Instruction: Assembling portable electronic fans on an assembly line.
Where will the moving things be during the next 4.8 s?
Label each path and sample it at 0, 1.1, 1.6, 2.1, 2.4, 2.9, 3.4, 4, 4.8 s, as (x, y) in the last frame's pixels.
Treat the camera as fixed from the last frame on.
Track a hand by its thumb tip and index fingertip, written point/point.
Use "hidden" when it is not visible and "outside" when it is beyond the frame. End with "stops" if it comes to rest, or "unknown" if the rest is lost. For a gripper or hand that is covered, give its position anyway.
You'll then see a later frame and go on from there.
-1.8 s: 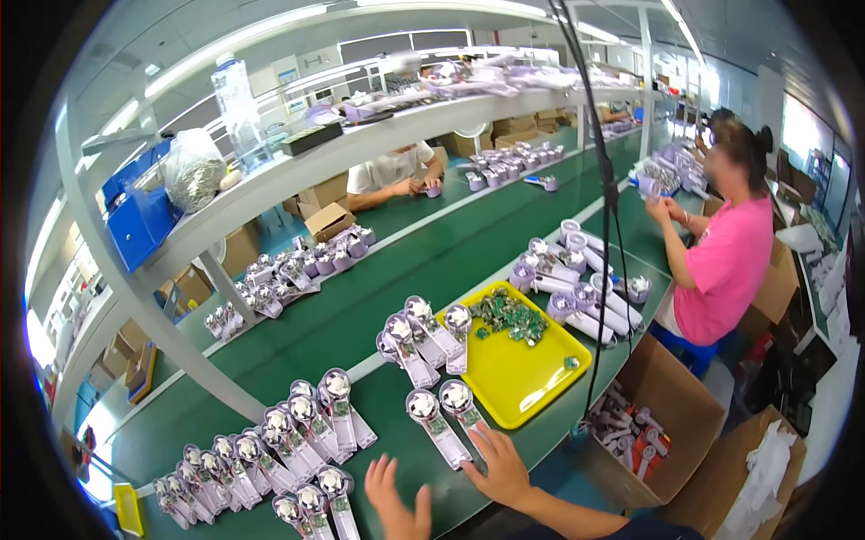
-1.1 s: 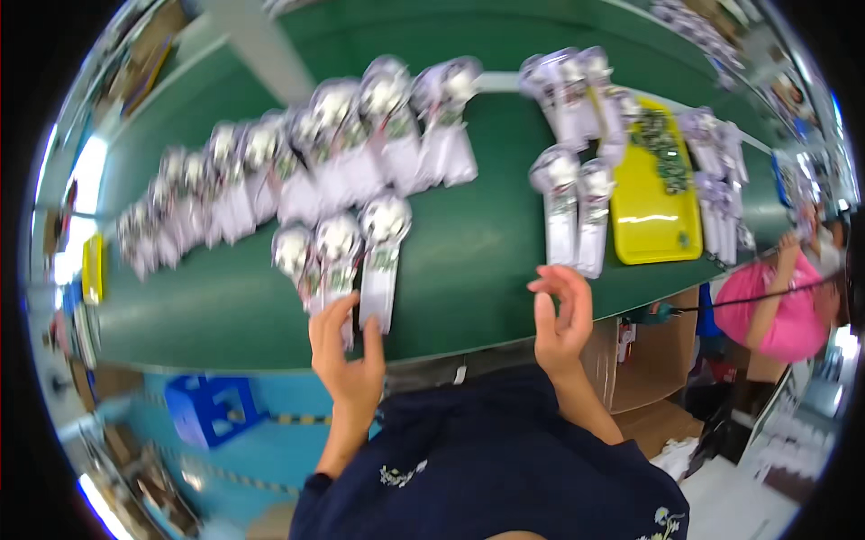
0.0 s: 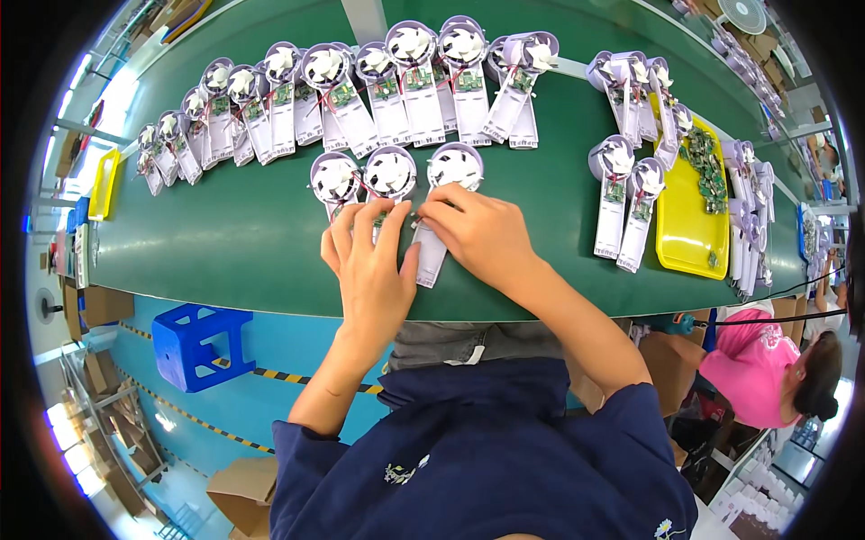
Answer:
lavender handheld fan half-shell with circuit board: (442, 209) (506, 237) (510, 239) (513, 238) (524, 235) (523, 236) (521, 238) (519, 240) (525, 241)
left hand: (408, 247)/(406, 206) (475, 250)/(475, 213) (481, 250)/(478, 216) (492, 257)/(489, 227) (517, 240)/(514, 226) (518, 239)/(510, 235) (511, 277)/(503, 227) (513, 279)/(506, 231) (515, 278)/(510, 232)
right hand: (431, 222)/(429, 213) (523, 233)/(517, 219) (516, 227)/(513, 218) (538, 235)/(531, 227) (544, 236)/(542, 229) (542, 237)/(533, 228) (553, 232)/(543, 222) (543, 234)/(537, 224) (551, 223)/(531, 218)

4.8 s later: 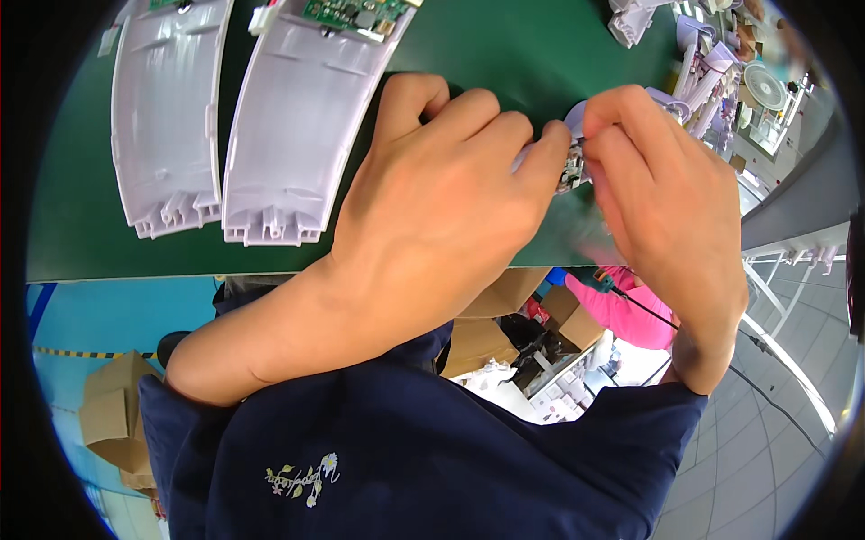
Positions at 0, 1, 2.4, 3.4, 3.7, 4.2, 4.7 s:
lavender handheld fan half-shell with circuit board: (570, 166) (567, 166) (563, 162) (562, 163) (568, 161) (571, 165) (576, 150)
right hand: (610, 160)/(608, 147) (594, 154)/(605, 147) (583, 158)/(590, 147) (595, 165)/(598, 151) (597, 161)/(602, 146) (610, 168)/(610, 154) (632, 151)/(631, 143)

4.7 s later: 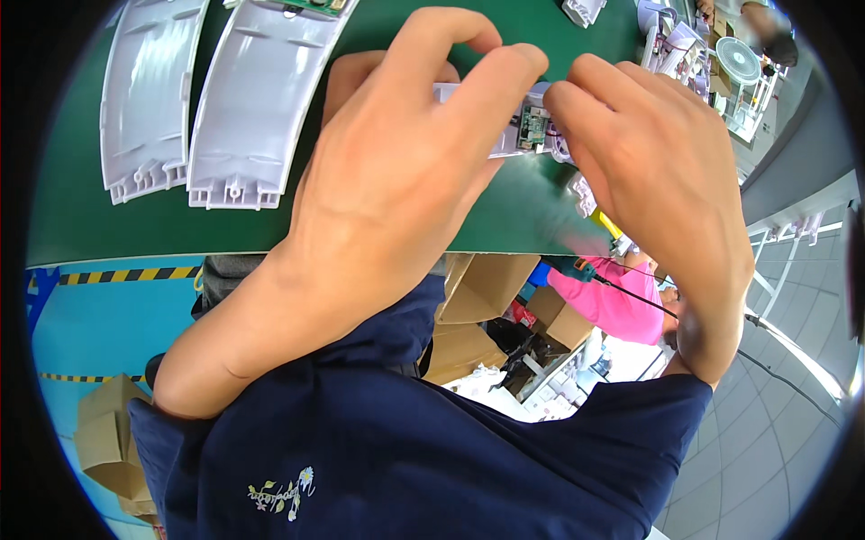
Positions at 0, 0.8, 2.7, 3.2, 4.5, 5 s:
lavender handheld fan half-shell with circuit board: (531, 126) (539, 110) (453, 84) (439, 57) (517, 109) (518, 113)
left hand: (453, 150)/(505, 63) (546, 98)/(491, 24) (461, 83)/outside (457, 71)/outside (528, 122)/(496, 40) (523, 124)/(483, 43)
right hand: (589, 123)/(586, 114) (577, 109)/(587, 102) (490, 85)/(495, 83) (473, 101)/(486, 97) (568, 117)/(575, 119) (559, 112)/(567, 115)

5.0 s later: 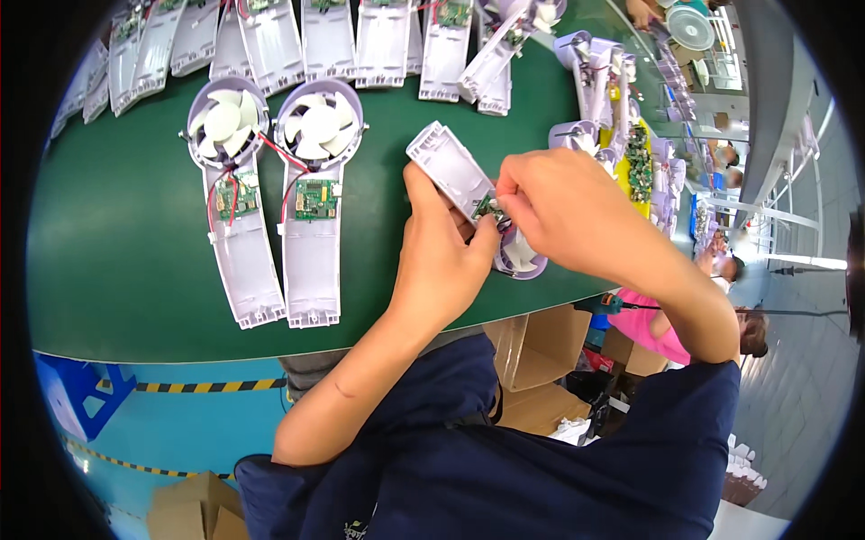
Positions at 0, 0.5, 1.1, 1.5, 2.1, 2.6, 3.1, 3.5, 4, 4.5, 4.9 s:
lavender handheld fan half-shell with circuit board: (485, 207) (482, 207) (471, 202) (465, 207) (514, 159) (544, 162) stops
lavender handheld fan half-shell with circuit board: (315, 198) (315, 198) (315, 198) (315, 198) (315, 198) (315, 198) (301, 202) (375, 217) (440, 242) (434, 240) (445, 240)
left hand: (488, 216)/(439, 166) (484, 213)/(441, 153) (464, 201)/(412, 143) (419, 289)/(395, 234) (384, 347)/(387, 325) (277, 226)/(257, 159) (265, 212)/(251, 174) (328, 240)/(331, 212) (394, 261)/(390, 241) (384, 230)/(381, 216) (406, 229)/(396, 213)
right hand: (507, 197)/(517, 194) (503, 200)/(510, 191) (485, 243)/(504, 185) (483, 246)/(487, 194) (551, 150)/(541, 109) (488, 212)/(508, 164) (271, 176)/(261, 134) (318, 214)/(311, 193) (400, 262)/(398, 250) (440, 241)/(437, 218) (434, 252)/(437, 234)

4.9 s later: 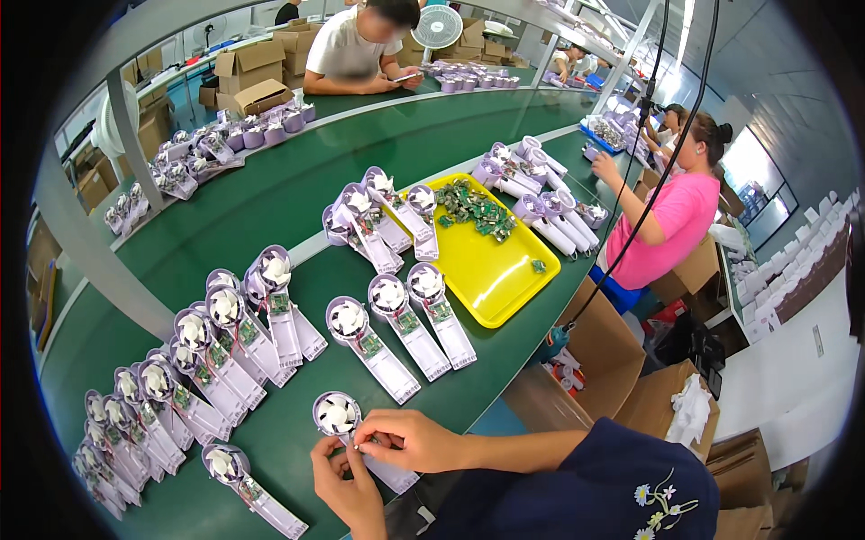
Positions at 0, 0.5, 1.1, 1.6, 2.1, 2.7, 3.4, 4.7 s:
left hand: (348, 445)/(337, 440) (340, 439)/(339, 440) (352, 435)/(344, 435) (360, 434)/(348, 433) (377, 436)/(362, 444) (385, 436)/(371, 444) (386, 438)/(375, 446) (396, 443)/(382, 448)
right hand: (367, 448)/(358, 439) (366, 454)/(362, 445) (386, 426)/(386, 419) (388, 421)/(384, 415) (403, 420)/(396, 417) (407, 424)/(398, 420) (406, 428)/(394, 426) (413, 432)/(398, 426)

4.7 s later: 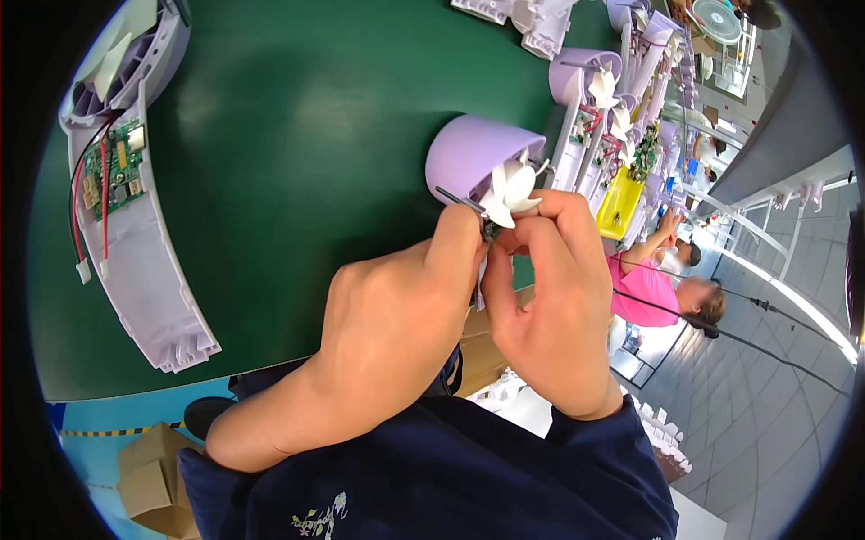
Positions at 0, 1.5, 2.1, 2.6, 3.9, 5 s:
left hand: (469, 253)/(458, 248) (440, 247)/(428, 203) (459, 262)/(455, 205) (458, 223)/(460, 200) (462, 249)/(469, 207) (474, 260)/(463, 203)
right hand: (500, 257)/(509, 241) (462, 246)/(477, 230) (488, 238)/(497, 226) (500, 214)/(510, 202) (501, 231)/(516, 221) (524, 236)/(530, 230)

